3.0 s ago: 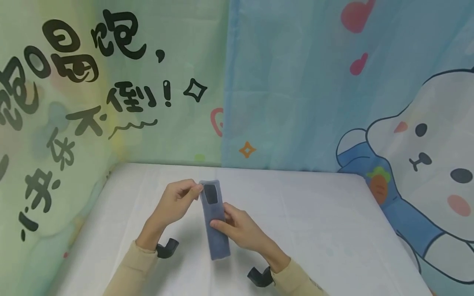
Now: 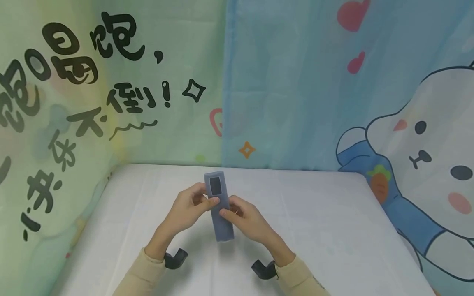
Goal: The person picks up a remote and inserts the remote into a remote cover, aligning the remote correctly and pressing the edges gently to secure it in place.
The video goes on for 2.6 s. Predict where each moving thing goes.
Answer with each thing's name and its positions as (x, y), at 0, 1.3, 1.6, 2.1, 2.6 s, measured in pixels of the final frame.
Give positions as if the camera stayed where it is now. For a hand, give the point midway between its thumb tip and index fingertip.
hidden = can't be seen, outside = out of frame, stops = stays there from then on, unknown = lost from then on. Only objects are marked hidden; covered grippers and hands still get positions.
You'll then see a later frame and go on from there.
remote in translucent blue cover: (220, 206) (231, 204) stops
left hand: (234, 194) (241, 207) (237, 197) (239, 196) (242, 195)
right hand: (236, 204) (249, 197) stops

